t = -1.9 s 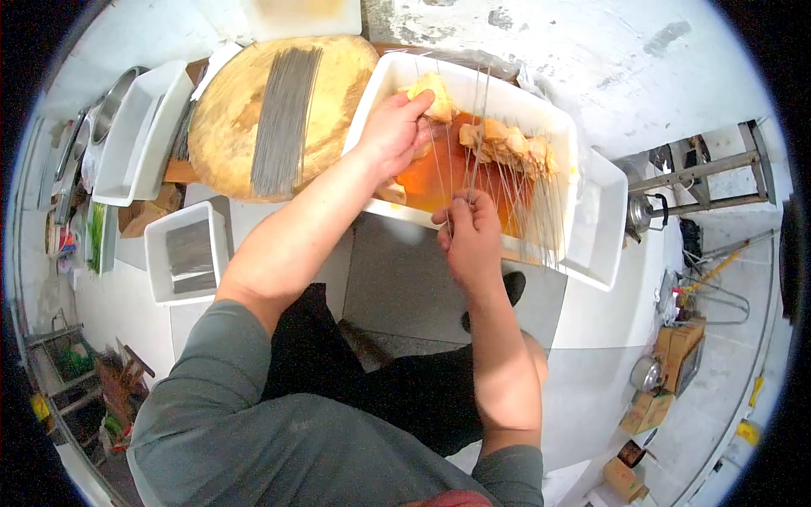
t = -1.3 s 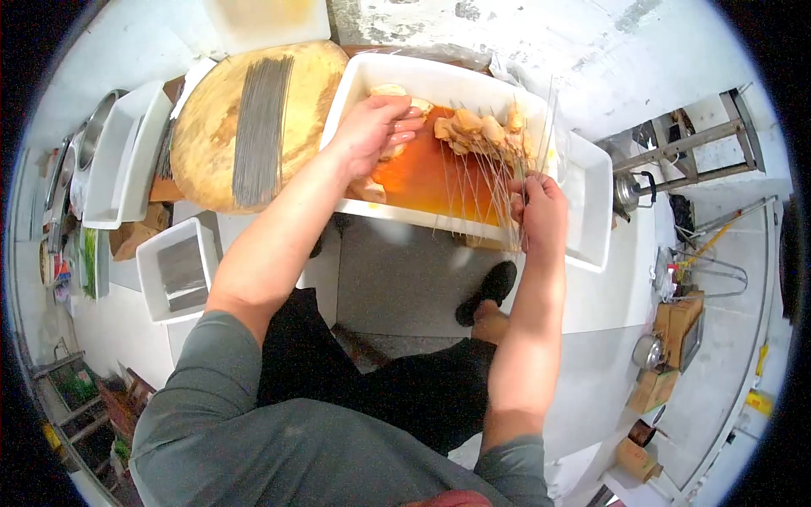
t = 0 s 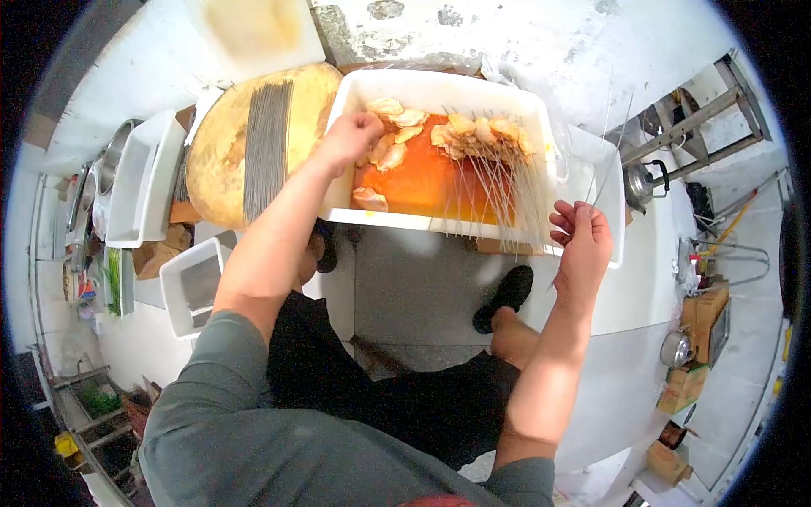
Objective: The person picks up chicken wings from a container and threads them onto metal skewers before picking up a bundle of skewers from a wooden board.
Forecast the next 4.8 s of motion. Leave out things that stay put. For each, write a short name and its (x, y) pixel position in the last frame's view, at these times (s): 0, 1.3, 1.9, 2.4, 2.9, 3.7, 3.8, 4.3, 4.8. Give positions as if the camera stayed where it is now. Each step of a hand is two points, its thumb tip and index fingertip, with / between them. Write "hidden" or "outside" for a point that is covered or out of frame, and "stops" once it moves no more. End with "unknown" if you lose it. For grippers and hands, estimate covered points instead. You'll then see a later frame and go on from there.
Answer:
marinated chicken wing: (375, 132) (376, 131) (369, 108) (374, 122) (378, 104) (359, 99) (359, 100) (366, 104) (367, 105)
few thin metal skewers: (590, 196) (470, 206) (439, 191) (441, 193) (444, 195) (433, 195) (433, 196) (434, 191) (432, 177)
left hand: (381, 127)/(379, 134) (377, 124)/(379, 126) (362, 103)/(367, 101) (372, 112)/(379, 107) (369, 104)/(376, 101) (356, 98)/(363, 93) (355, 97)/(363, 92) (364, 99)/(372, 97) (353, 90)/(371, 92)
right hand: (583, 206)/(572, 203) (463, 234)/(460, 226) (437, 232)/(436, 223) (451, 231)/(451, 223) (445, 231)/(444, 225) (433, 234)/(433, 230) (433, 235)/(432, 231) (433, 231)/(433, 227) (430, 215)/(430, 213)

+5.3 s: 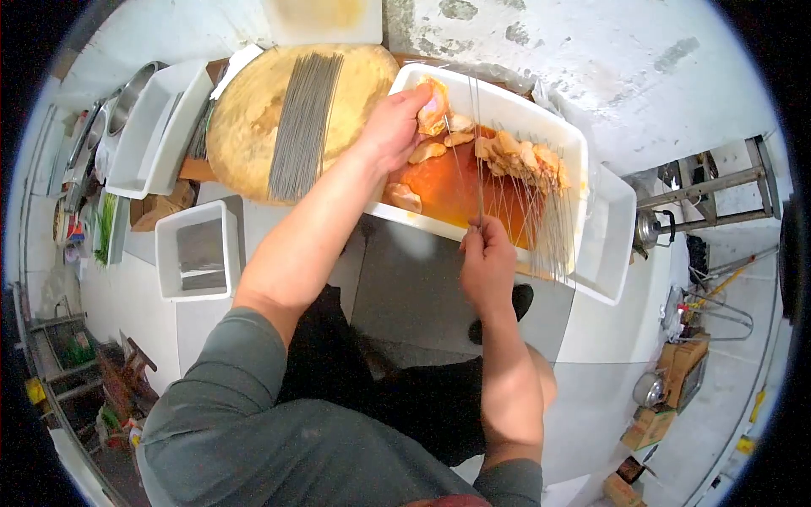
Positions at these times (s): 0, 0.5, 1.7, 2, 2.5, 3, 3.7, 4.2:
marinated chicken wing: (432, 108) (451, 124) (440, 107) (438, 106) (416, 88) stops
few thin metal skewers: (480, 190) (483, 187) (467, 183) (465, 185) (475, 202) (475, 207) stops
left hand: (425, 87)/(443, 94) (448, 106)/(459, 119) (436, 100)/(442, 105) (438, 104)/(443, 106) (411, 82)/(414, 87) stops
right hand: (473, 231)/(473, 227) (476, 218)/(474, 215) (471, 229)/(474, 217) (469, 229)/(469, 220) (475, 241)/(475, 239) (478, 250)/(478, 250) stops

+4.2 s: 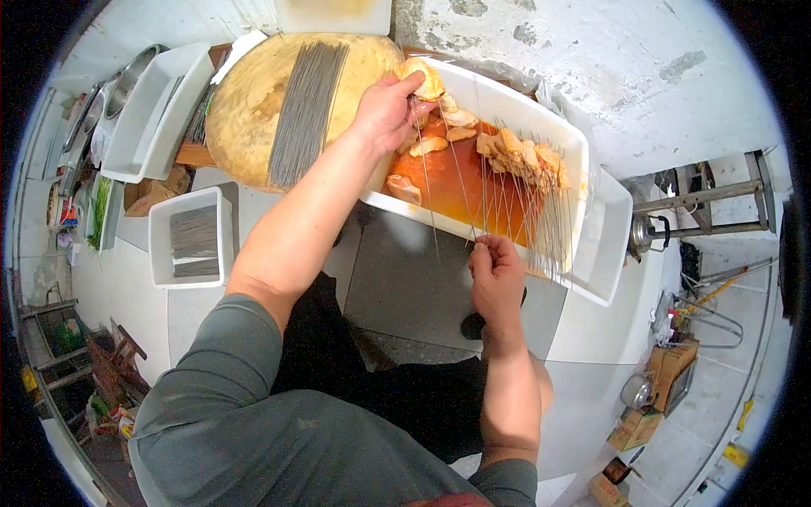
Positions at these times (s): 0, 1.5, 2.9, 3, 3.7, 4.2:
marinated chicken wing: (422, 80) (460, 114) (531, 151) stops
few thin metal skewers: (478, 205) (480, 179) (541, 191) (540, 192) (535, 191) (557, 192)
left hand: (416, 72)/(423, 77) (462, 112)/(470, 114) (448, 101)/(455, 107) (452, 104)/(457, 109) (451, 106)/(457, 113) (446, 112)/(445, 119)
right hand: (478, 245)/(477, 245) (470, 211)/(468, 210) (544, 208)/(539, 202) (542, 209)/(539, 203) (538, 211)/(533, 205) (558, 205)/(556, 200)

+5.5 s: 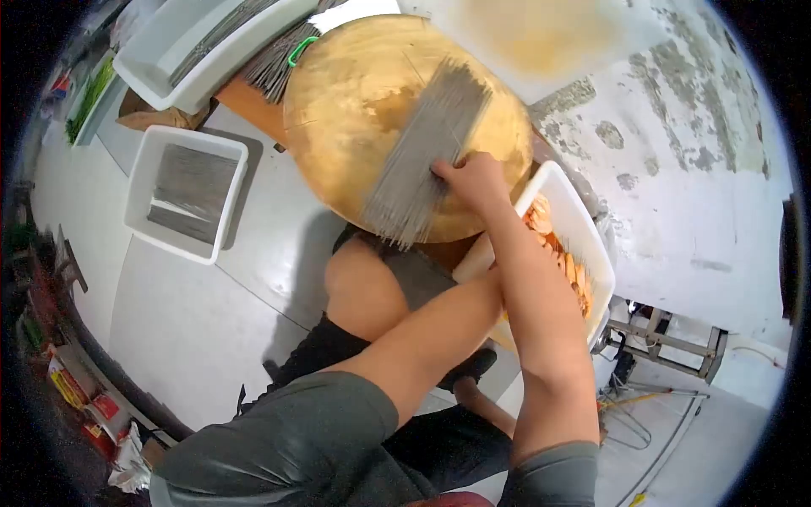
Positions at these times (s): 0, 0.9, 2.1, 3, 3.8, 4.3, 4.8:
marinated chicken wing: hidden hidden (517, 317) (582, 310) (599, 289) (602, 286) (606, 281)
bundle of metal skewers: (454, 152) (546, 139) (586, 391) (553, 368) (547, 358) stops
left hand: (532, 276)/(535, 271) (534, 276)/(534, 274) (497, 309)/(493, 284) (573, 272)/(565, 269) (586, 261)/(584, 253) (587, 265)/(587, 249) (592, 253)/(588, 251)
right hand: (443, 165)/(463, 173) (545, 155)/(538, 160) (571, 405)/(569, 401) (538, 386)/(536, 381) (529, 376)/(528, 369) stops

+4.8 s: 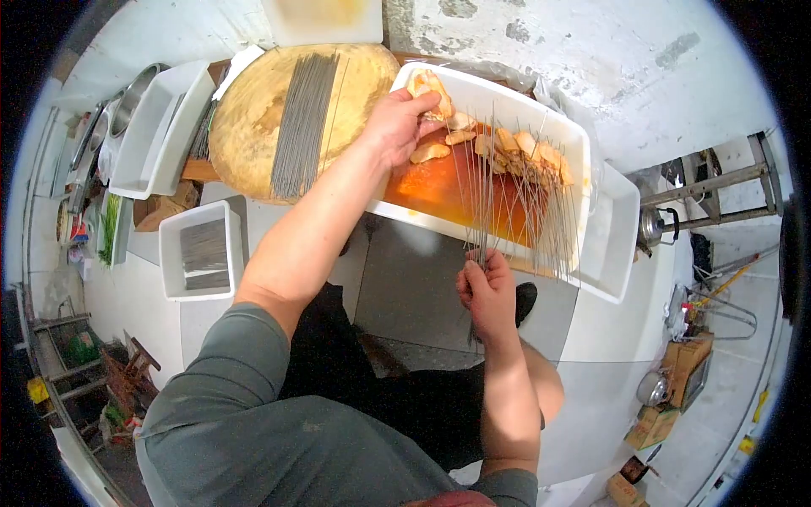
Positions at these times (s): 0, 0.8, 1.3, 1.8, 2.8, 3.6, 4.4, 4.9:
marinated chicken wing: (431, 95) (434, 96) (436, 97) (455, 115) (465, 123) (459, 115) (434, 94) (438, 95)
bundle of metal skewers: (483, 228) (482, 229) (488, 224) (490, 211) (493, 195) (487, 207) (493, 211) (493, 212)
left hand: (436, 92)/(438, 95) (435, 94)/(443, 98) (438, 93)/(443, 100) (460, 122)/(464, 124) (464, 125)/(465, 131) (458, 119)/(468, 119) (428, 91)/(440, 91) (433, 93)/(444, 94)
right hand: (467, 262)/(467, 259) (469, 260)/(469, 258) (474, 252)/(471, 252) (475, 235)/(475, 238) (483, 227)/(479, 227) (476, 230)/(470, 232) (476, 237)/(475, 234) (474, 238)/(471, 238)

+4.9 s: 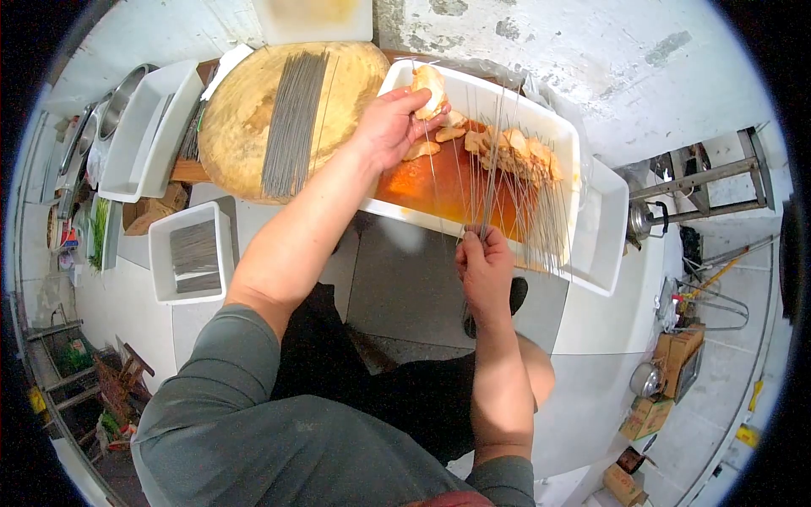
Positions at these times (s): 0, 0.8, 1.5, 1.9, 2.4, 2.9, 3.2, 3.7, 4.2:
marinated chicken wing: (430, 93) (448, 109) (438, 111) (445, 115) (451, 126) (448, 124) (448, 125) (431, 104) (434, 107)
bundle of metal skewers: (485, 208) (485, 199) (476, 195) (480, 188) (484, 178) (483, 180) (480, 181) (468, 187) (463, 189)
left hand: (425, 91)/(435, 91) (450, 116)/(455, 115) (437, 100)/(445, 101) (446, 108)/(456, 107) (454, 117)/(461, 122) (449, 113)/(458, 116) (451, 115)/(461, 118) (428, 90)/(440, 94) (434, 98)/(443, 99)
right hand: (467, 233)/(463, 234) (464, 225)/(464, 230) (460, 221)/(457, 232) (462, 212)/(463, 221) (465, 199)/(462, 203) (464, 207)/(461, 209) (462, 203)/(458, 208) (448, 216)/(453, 220) (444, 215)/(443, 220)

